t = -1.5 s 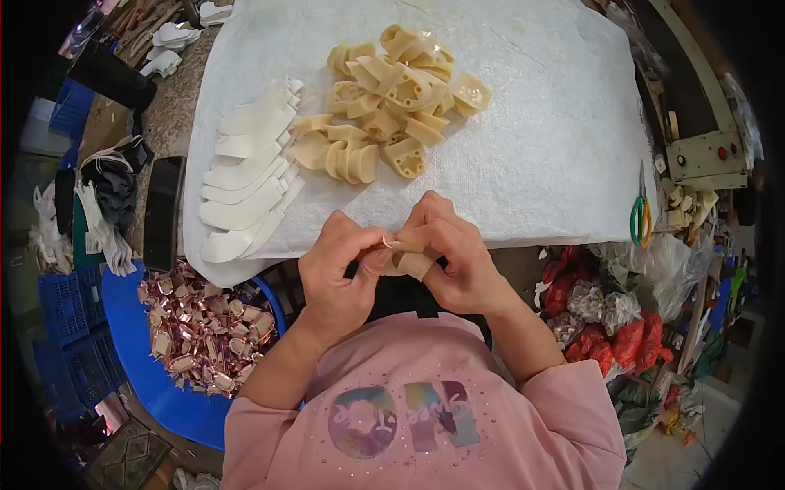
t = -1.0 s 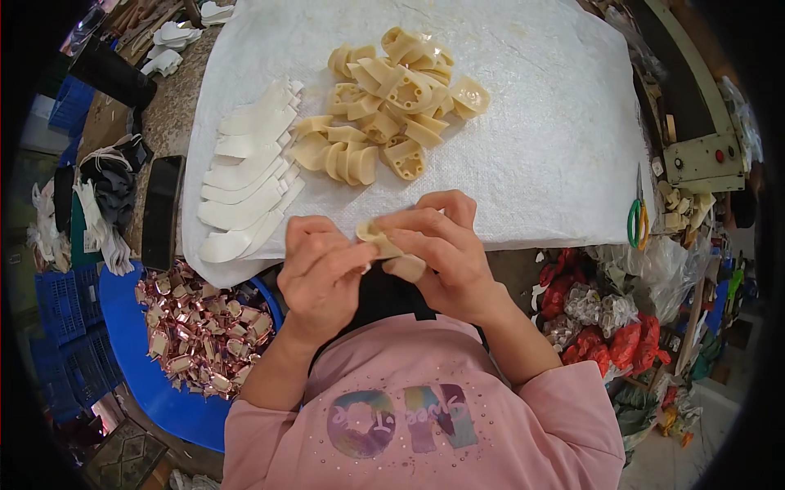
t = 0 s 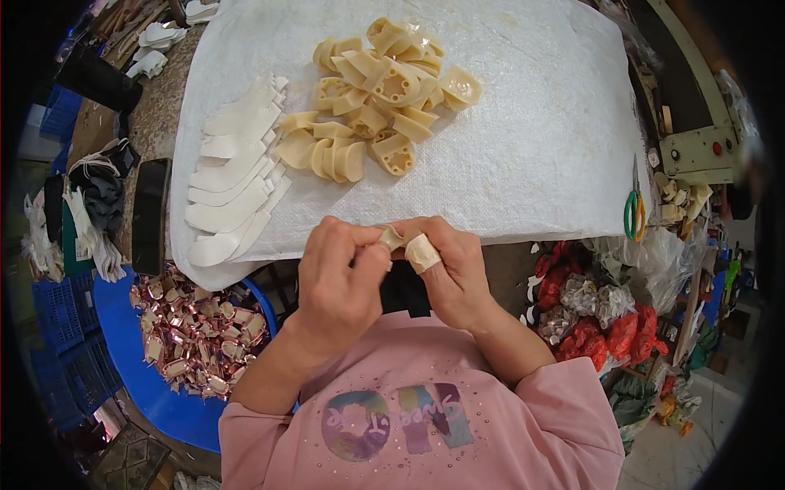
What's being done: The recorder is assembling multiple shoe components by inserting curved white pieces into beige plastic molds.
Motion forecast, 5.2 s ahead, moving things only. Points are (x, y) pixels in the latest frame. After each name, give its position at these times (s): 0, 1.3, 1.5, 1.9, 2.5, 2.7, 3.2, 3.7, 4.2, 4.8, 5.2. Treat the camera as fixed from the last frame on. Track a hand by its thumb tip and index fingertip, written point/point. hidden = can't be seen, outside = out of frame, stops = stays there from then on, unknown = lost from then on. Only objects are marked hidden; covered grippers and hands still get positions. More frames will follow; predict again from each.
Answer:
beige plastic heel block: (391, 240) (398, 248) (395, 257) (407, 270) (420, 314) (427, 326) (408, 289) (386, 259) (396, 298) (385, 271) (387, 251)
curved white and metallic pink strip: (395, 233) (385, 243) (400, 255) (386, 281) (432, 329) (431, 337) (407, 293) (382, 248) (384, 317) (394, 294) (397, 278)
left hand: (378, 254)/(379, 253) (396, 243)/(389, 234) (389, 260)/(379, 250) (381, 308)/(381, 237) (390, 319)/(393, 219) (419, 326)/(410, 239) (384, 274)/(381, 223) (412, 313)/(368, 216) (395, 301)/(395, 267) (409, 271)/(378, 248) (406, 245)/(375, 229)
right hand: (414, 242)/(396, 228) (408, 234)/(411, 226) (407, 266)/(406, 233) (409, 289)/(410, 239) (408, 279)/(391, 278) (408, 292)/(393, 292) (410, 282)/(381, 249) (393, 266)/(402, 247) (408, 263)/(404, 270) (403, 238)/(380, 234) (405, 225)/(383, 213)

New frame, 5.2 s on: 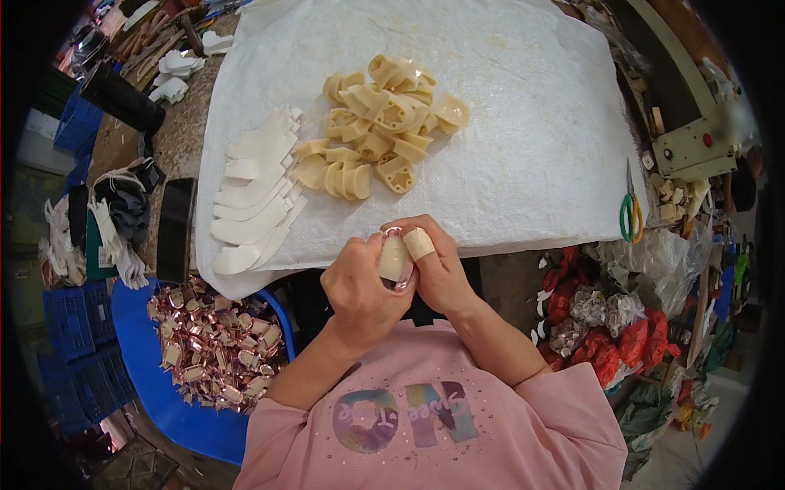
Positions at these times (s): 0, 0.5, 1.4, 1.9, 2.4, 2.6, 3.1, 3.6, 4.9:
beige plastic heel block: (392, 258) (234, 273) hidden hidden hidden hidden hidden hidden hidden
curved white and metallic pink strip: (402, 282) (241, 258) hidden hidden hidden hidden hidden hidden hidden
beige plastic heel block: hidden hidden hidden hidden hidden hidden (449, 204) (396, 240) (388, 225)
curved white and metallic pink strip: hidden hidden (273, 194) (297, 223) (362, 202) (387, 208) (375, 205) (346, 222) (378, 234)
left hand: (409, 254)/(382, 237) (246, 273)/(221, 263) (291, 231)/(284, 210) (309, 252)/(300, 212) (343, 207)/(381, 187) (374, 209)/(404, 188) (361, 206)/(385, 191) (351, 229)/(382, 208) (373, 245)/(375, 225)
right hand: (408, 235)/(389, 226) (330, 210)/(316, 193) (292, 175)/(282, 171) (336, 215)/(329, 203) (402, 191)/(405, 170) (416, 199)/(412, 182) (459, 221)/(451, 193) (412, 233)/(411, 220) (411, 241)/(399, 228)

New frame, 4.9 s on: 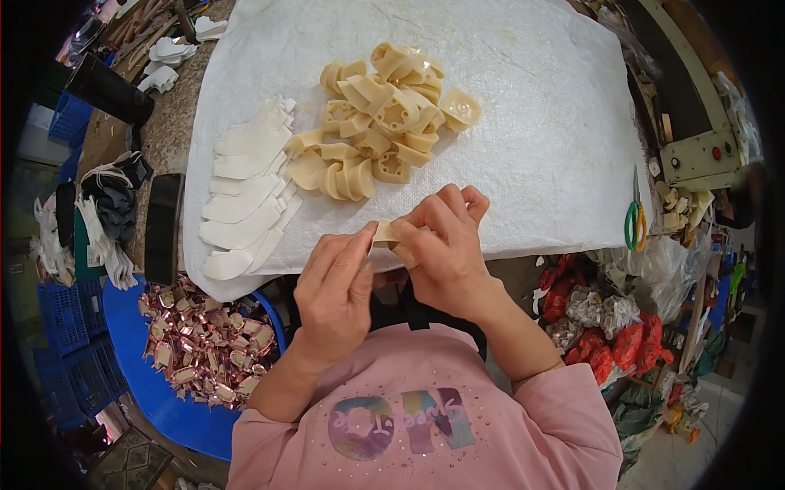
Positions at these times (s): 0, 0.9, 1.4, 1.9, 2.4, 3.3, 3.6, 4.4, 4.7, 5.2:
beige plastic heel block: (385, 233) (383, 249) (393, 269) (397, 258) (396, 281) (400, 258) (393, 256) (391, 270) (408, 287) (395, 260)
curved white and metallic pink strip: (374, 243) (381, 270) (407, 239) (392, 247) (406, 268) (391, 248) (404, 267) (385, 252) (417, 304) (386, 247)
left hand: (369, 256)/(371, 234) (381, 258)/(380, 256) (385, 280)/(378, 278) (390, 272)/(388, 276) (394, 279)/(380, 288) (395, 253)/(388, 246) (392, 265)/(382, 261) (372, 267)/(374, 207) (387, 286)/(384, 213) (375, 254)/(373, 210)
right hand: (410, 248)/(397, 237) (403, 266)/(397, 252) (435, 238)/(414, 231) (417, 264)/(401, 244) (400, 273)/(387, 238) (404, 251)/(407, 237) (415, 260)/(410, 232) (391, 264)/(382, 232) (386, 260)/(382, 263) (398, 263)/(372, 231)

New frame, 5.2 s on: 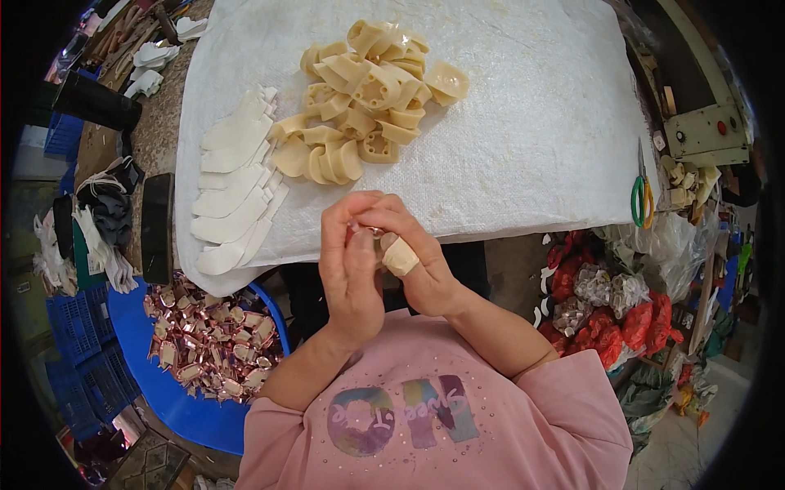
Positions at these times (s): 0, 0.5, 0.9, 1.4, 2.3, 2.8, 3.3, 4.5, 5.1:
beige plastic heel block: (381, 244) (359, 231) (379, 233) (377, 241) (373, 236) (237, 264) hidden hidden hidden
curved white and metallic pink strip: (372, 230) (339, 229) (375, 258) (375, 263) (378, 262) (247, 249) hidden hidden hidden
curved white and metallic pink strip: hidden hidden hidden hidden hidden hidden hidden (241, 98) (310, 218)
left hand: (360, 238)/(357, 193) (317, 234)/(342, 170) (397, 256)/(371, 202) (392, 250)/(381, 212) (385, 227)/(354, 216) (250, 264)/(216, 253) (171, 293)/(145, 287) (248, 212)/(240, 195) (286, 214)/(317, 193)
right hand: (385, 246)/(356, 215) (397, 221)/(375, 188) (397, 223)/(390, 209) (393, 211)/(386, 215) (385, 215)/(368, 203) (345, 195)/(326, 172) (277, 162)/(249, 146) (250, 80)/(245, 79) (350, 215)/(347, 201)

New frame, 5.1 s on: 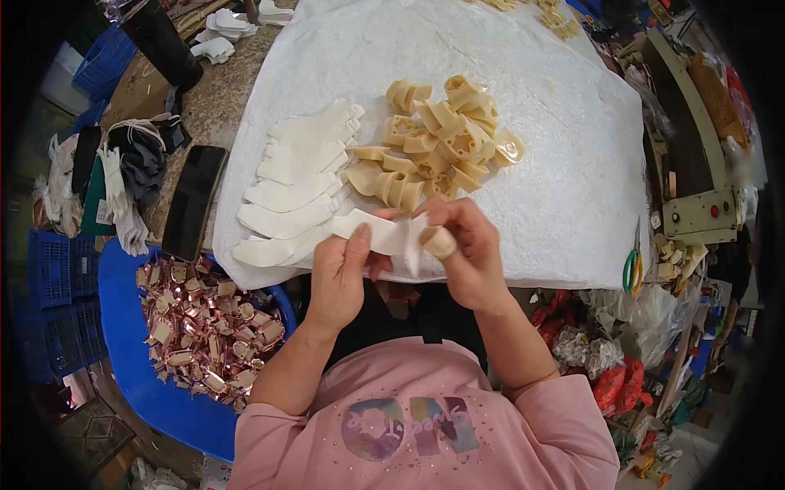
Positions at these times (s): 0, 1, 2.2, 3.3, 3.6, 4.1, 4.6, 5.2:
beige plastic heel block: hidden hidden (508, 249) (439, 272) (437, 259) (435, 252) (435, 281) (415, 255)
curved white and metallic pink strip: (383, 234) (352, 225) (397, 224) (398, 255) (410, 247) (422, 262) (431, 272) (410, 277)
left hand: (359, 225)/(383, 214) (353, 222)/(367, 202) (392, 223)/(409, 211) (404, 258)/(426, 242) (403, 254)/(410, 229) (426, 264)/(426, 249) (438, 274)/(429, 266) (408, 269)/(412, 265)
right hand: (428, 240)/(427, 227) (415, 217)/(398, 190) (518, 259)/(516, 232) (443, 269)/(460, 259) (442, 266)/(456, 253) (444, 271)/(441, 264) (439, 287)/(441, 278) (426, 289)/(438, 272)

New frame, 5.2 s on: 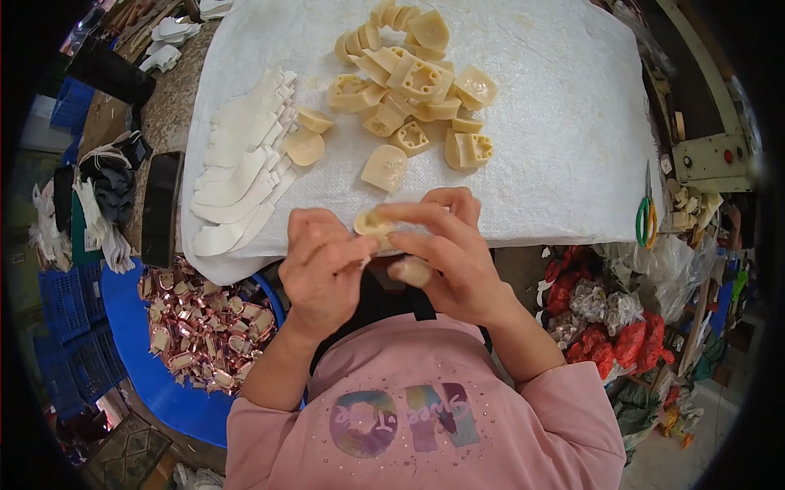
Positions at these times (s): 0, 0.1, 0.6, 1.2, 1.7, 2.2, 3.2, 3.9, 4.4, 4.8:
beige plastic heel block: (374, 228) (360, 225) (408, 252) (411, 265) (391, 242) (405, 248) (398, 252) (395, 254) (390, 238) (401, 233)
curved white and metallic pink strip: (372, 254) (384, 201) (421, 239) (420, 255) (400, 246) (395, 233) (385, 235) (391, 236) (372, 235) (404, 229)
left hand: (372, 243)/(370, 240) (354, 242)/(355, 240) (394, 264)/(394, 259) (397, 270)/(385, 279) (379, 237)/(372, 234) (397, 238)/(390, 230) (390, 249)/(392, 201) (380, 254)/(368, 194) (355, 228)/(374, 176) (415, 255)/(392, 196)
right hand: (394, 264)/(400, 245) (402, 265)/(417, 243) (451, 239)/(426, 234) (417, 246)/(404, 221) (419, 208)/(404, 189) (401, 240)/(404, 224) (395, 267)/(402, 221) (406, 249)/(377, 220) (405, 229)/(380, 205) (406, 240)/(405, 217)

